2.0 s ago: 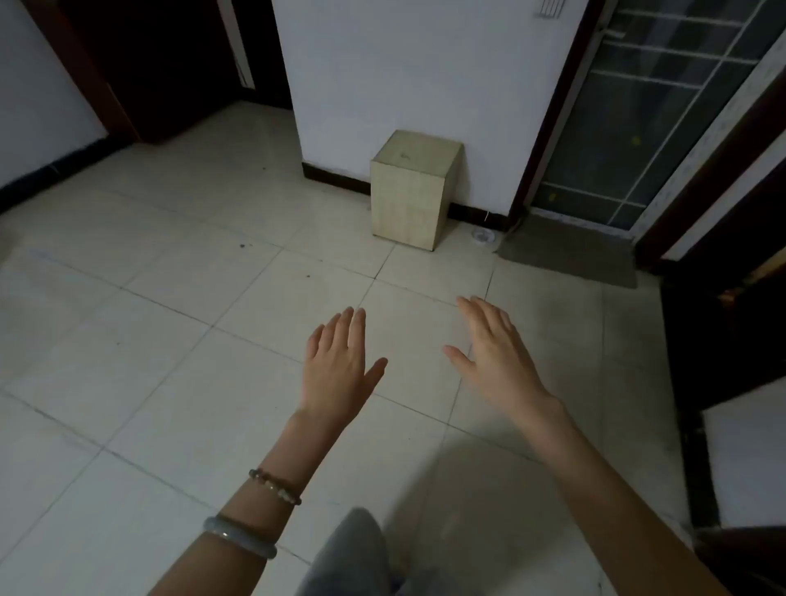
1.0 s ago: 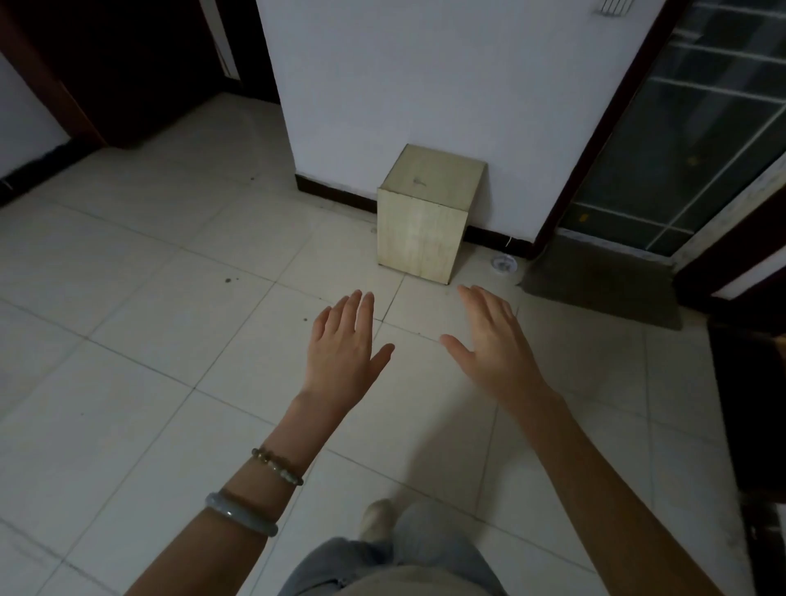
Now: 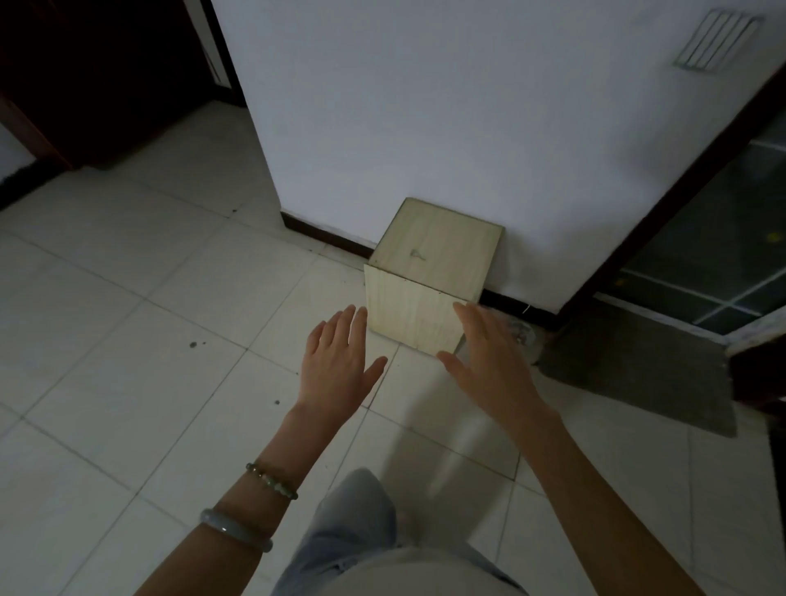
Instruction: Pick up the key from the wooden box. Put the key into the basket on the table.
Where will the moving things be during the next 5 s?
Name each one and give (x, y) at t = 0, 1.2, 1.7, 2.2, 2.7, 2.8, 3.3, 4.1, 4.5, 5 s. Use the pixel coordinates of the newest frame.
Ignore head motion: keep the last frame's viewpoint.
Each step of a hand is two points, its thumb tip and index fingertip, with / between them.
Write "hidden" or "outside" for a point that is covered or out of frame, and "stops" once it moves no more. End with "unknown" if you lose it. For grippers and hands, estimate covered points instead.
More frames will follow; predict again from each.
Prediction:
silver key: (418, 256) (418, 256) (418, 256) (416, 255) (412, 255) (411, 250) (373, 173) (293, 148) (203, 127) (117, 89)
left hand: (385, 356)/(359, 308) (383, 198)/(373, 175) (387, 219)/(378, 201) (386, 245)/(378, 228) (381, 240)/(372, 224) (378, 235)/(368, 218) (340, 188)/(323, 170) (268, 187)/(231, 172) (176, 163)/(137, 148) (96, 125)/(63, 109)
right hand: (439, 351)/(457, 302) (428, 189)/(434, 177) (424, 223)/(428, 220) (415, 250)/(418, 255) (415, 255)/(415, 256) (411, 248)/(413, 249) (372, 168)/(375, 168) (289, 141)/(289, 142) (195, 120)/(196, 120) (108, 83)/(106, 78)

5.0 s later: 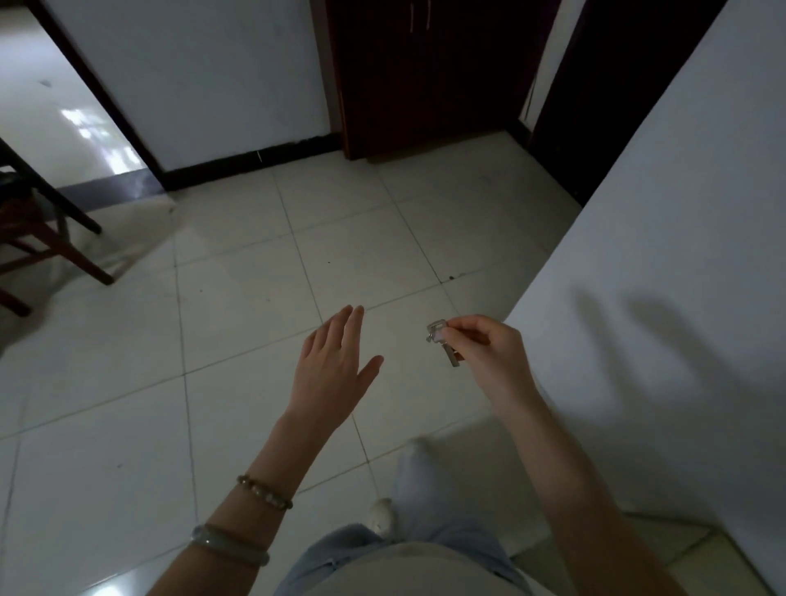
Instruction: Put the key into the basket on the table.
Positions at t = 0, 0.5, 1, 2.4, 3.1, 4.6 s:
silver key: (442, 339) (431, 165) (442, 91) outside outside outside
left hand: (379, 357)/(354, 310) (381, 195)/(360, 163) (402, 122)/(387, 97) outside outside outside
right hand: (435, 332)/(439, 330) (428, 159)/(428, 157) (440, 87)/(441, 84) outside outside outside

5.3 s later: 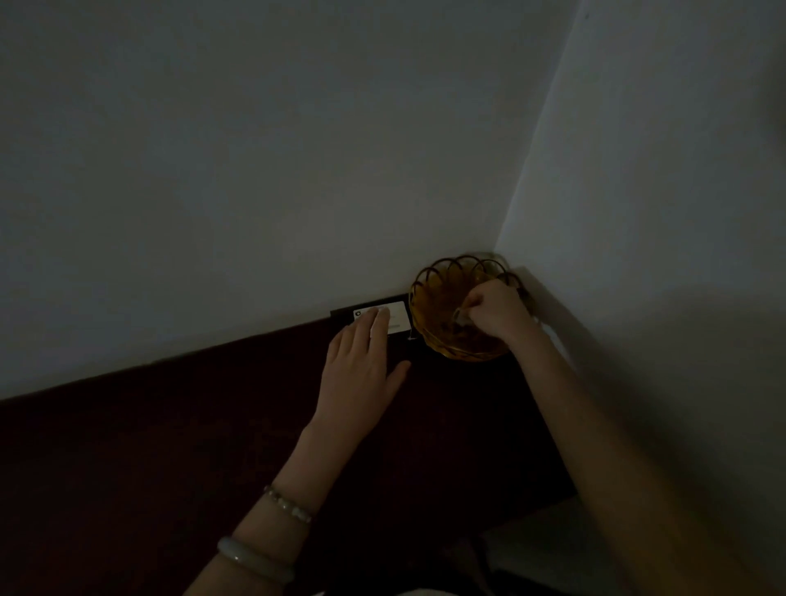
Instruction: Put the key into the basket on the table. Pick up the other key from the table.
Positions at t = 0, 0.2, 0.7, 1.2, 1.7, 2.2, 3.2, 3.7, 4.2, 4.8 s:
left hand: (405, 363)/(380, 313) (400, 359)/(375, 310) (383, 368)/(357, 318) (328, 407)/(292, 354) (347, 457)/(321, 392) outside/(475, 504) unknown
right hand: (460, 315)/(458, 314) (468, 318)/(464, 320) (450, 328)/(455, 302) (370, 396)/(376, 343) (384, 453)/(398, 393) outside/(575, 564) unknown

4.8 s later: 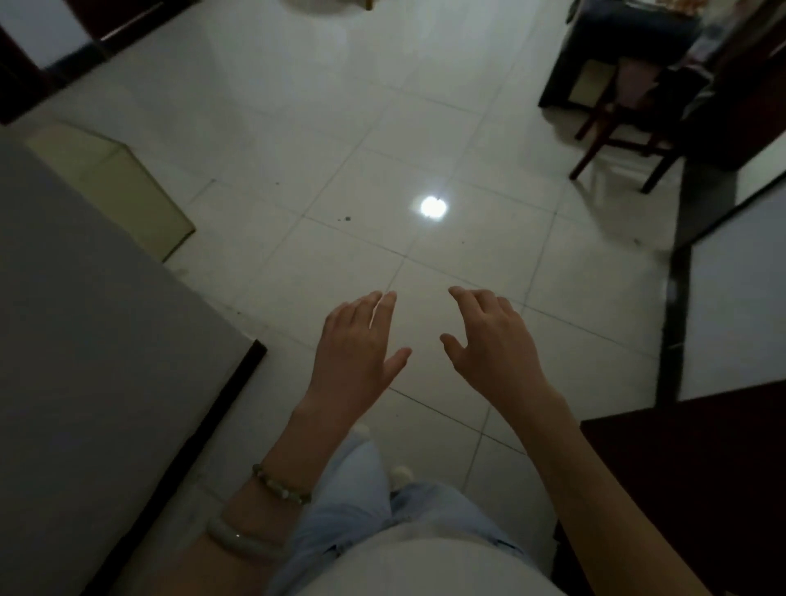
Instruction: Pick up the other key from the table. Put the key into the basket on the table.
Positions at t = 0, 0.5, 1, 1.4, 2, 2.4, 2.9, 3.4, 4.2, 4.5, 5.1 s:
left hand: (406, 349)/(386, 294) (501, 236)/(511, 185) (602, 210)/(635, 169) (719, 195)/(763, 157) outside outside outside outside outside outside outside
right hand: (442, 336)/(455, 286) (534, 237)/(565, 204) (637, 224)/(687, 205) (757, 208)/outside outside outside outside outside outside outside outside

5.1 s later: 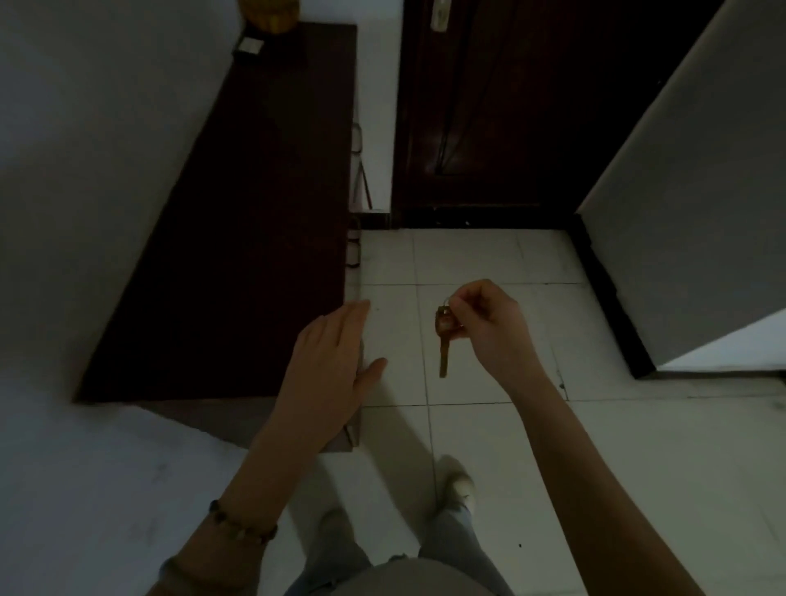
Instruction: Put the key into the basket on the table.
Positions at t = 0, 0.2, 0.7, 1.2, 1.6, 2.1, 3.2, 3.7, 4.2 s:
long gold key: (445, 335) (516, 318) (600, 264) (550, 169) (508, 103) (467, 48) outside outside (271, 20)
left hand: (380, 364)/(362, 308) (455, 333)/(434, 282) (537, 284)/(514, 246) (494, 199)/(477, 172) (460, 134)/(445, 109) (436, 70)/(416, 53) (330, 20)/(308, 1) (306, 7)/outside (298, 13)/outside
right hand: (455, 304)/(452, 305) (521, 283)/(520, 284) (604, 234)/(606, 230) (549, 146)/(553, 139) (505, 81)/(508, 72) (461, 29)/(462, 23) outside outside (262, 8)/(259, 9)

